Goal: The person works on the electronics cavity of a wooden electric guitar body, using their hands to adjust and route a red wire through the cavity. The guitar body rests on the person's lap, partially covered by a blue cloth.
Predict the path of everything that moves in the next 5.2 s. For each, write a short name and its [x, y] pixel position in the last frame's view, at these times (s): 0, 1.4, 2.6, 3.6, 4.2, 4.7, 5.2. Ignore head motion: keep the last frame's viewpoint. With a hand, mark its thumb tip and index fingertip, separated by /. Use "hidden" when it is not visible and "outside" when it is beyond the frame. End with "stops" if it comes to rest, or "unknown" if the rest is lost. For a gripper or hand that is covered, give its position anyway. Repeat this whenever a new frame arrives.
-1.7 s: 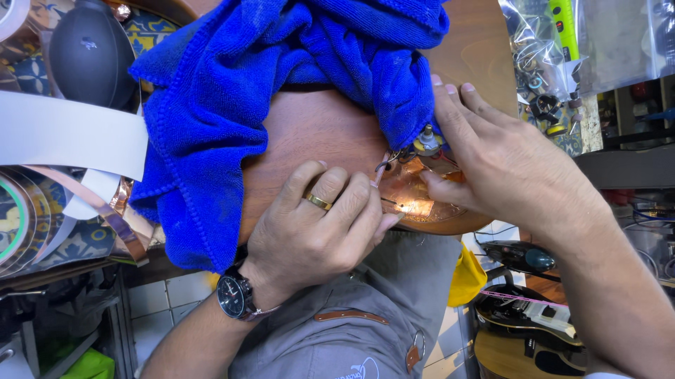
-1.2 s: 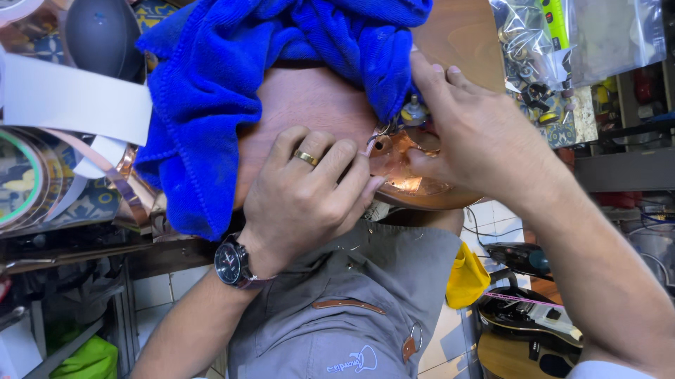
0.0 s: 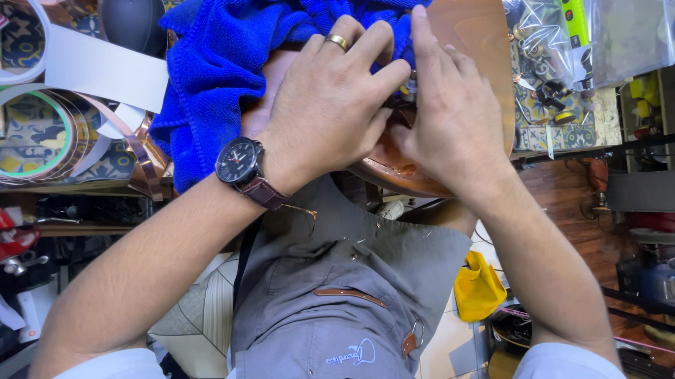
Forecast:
red wire: hidden [420, 109] [401, 119] [415, 114] [408, 117] [413, 119] [417, 120]
left hand: [383, 102]/[386, 82] [380, 93]/[381, 65] [374, 95]/[383, 53] [374, 97]/[375, 67] [373, 94]/[372, 70] stops
right hand: [397, 122]/[425, 9] [425, 118]/[425, 24] [387, 117]/[407, 36] [396, 138]/[409, 58] [396, 135]/[407, 70] [402, 151]/[409, 67] [408, 147]/[412, 75]

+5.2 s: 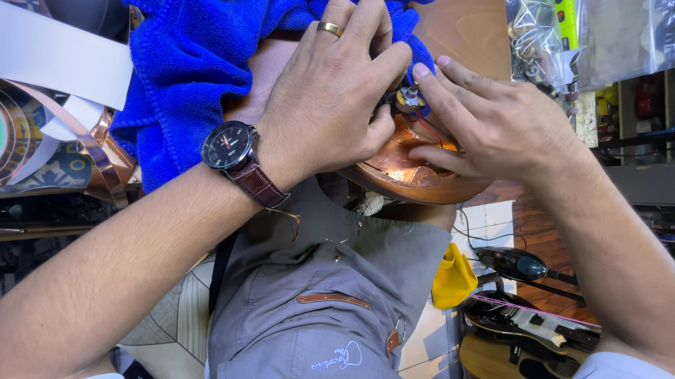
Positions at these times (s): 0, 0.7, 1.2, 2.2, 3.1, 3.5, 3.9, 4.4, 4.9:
red wire: [430, 128] [458, 138] [488, 132] [488, 132] [488, 132] [462, 139] [455, 137] [448, 135] [448, 135]
left hand: [383, 101]/[381, 75] [426, 106]/[424, 106] [395, 217]/[482, 143] [427, 238]/[490, 153] [428, 183]/[422, 153] [429, 203]/[423, 171] [417, 201]/[418, 174] [420, 204]/[415, 169] [425, 203]/[422, 175]
right hand: [410, 151]/[420, 75] [455, 144]/[469, 85] [467, 148]/[485, 90] [479, 141]/[487, 89] [469, 146]/[467, 89] [448, 146]/[446, 69] [434, 146]/[443, 67] [490, 125]/[466, 65] [443, 149]/[440, 67]

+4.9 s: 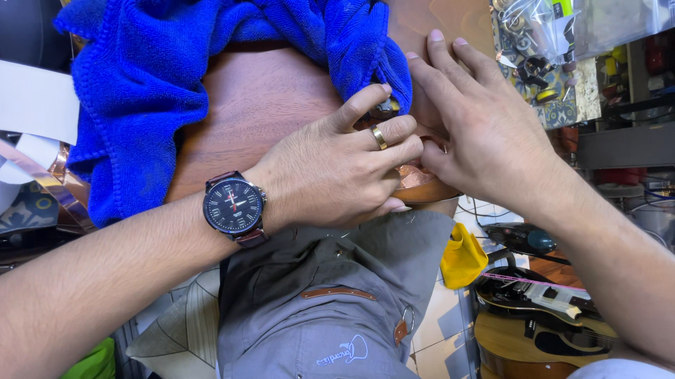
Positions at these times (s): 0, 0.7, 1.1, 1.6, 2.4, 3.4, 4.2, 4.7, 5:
left hand: [406, 203]/[401, 174] [403, 203]/[401, 165] [403, 204]/[410, 174] [455, 201]/[420, 149] [469, 213]/[450, 145] [456, 194]/[381, 133] [456, 200]/[417, 145] [458, 202]/[417, 146] [454, 210]/[443, 142]
right hand: [423, 144]/[410, 56] [430, 144]/[406, 66] [438, 151]/[410, 69] [476, 155]/[492, 89] [489, 145]/[508, 74] [494, 142]/[508, 73] stops

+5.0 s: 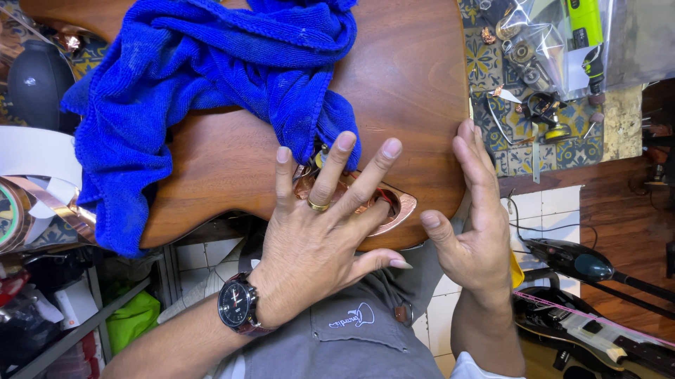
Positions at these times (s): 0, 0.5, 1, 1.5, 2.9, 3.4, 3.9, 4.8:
left hand: [405, 267]/[397, 200] [414, 255]/[356, 198] [412, 259]/[371, 198] [420, 246]/[375, 211] [359, 246]/[320, 188] [348, 247]/[327, 187] [347, 246]/[320, 178] [348, 236]/[312, 183]
right hand: [427, 214]/[459, 141] [426, 216]/[459, 139] [422, 216]/[457, 142] [419, 216]/[454, 142] [419, 216]/[452, 142] [414, 215]/[449, 144] stops

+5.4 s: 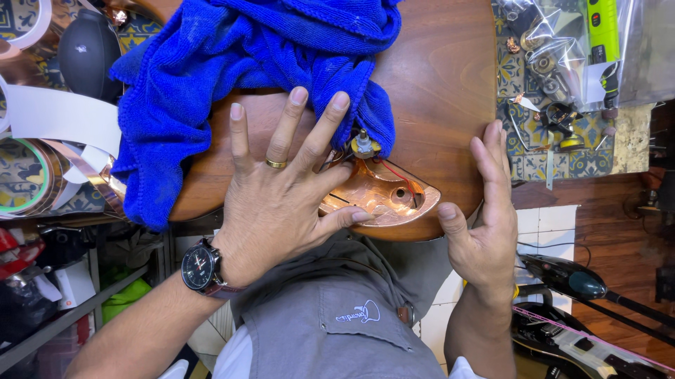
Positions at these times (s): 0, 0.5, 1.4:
left hand: [375, 216]/[340, 177] [370, 217]/[351, 177] [308, 227]/[283, 233]
right hand: [442, 206]/[478, 140] [442, 206]/[476, 140] [459, 207]/[487, 146]

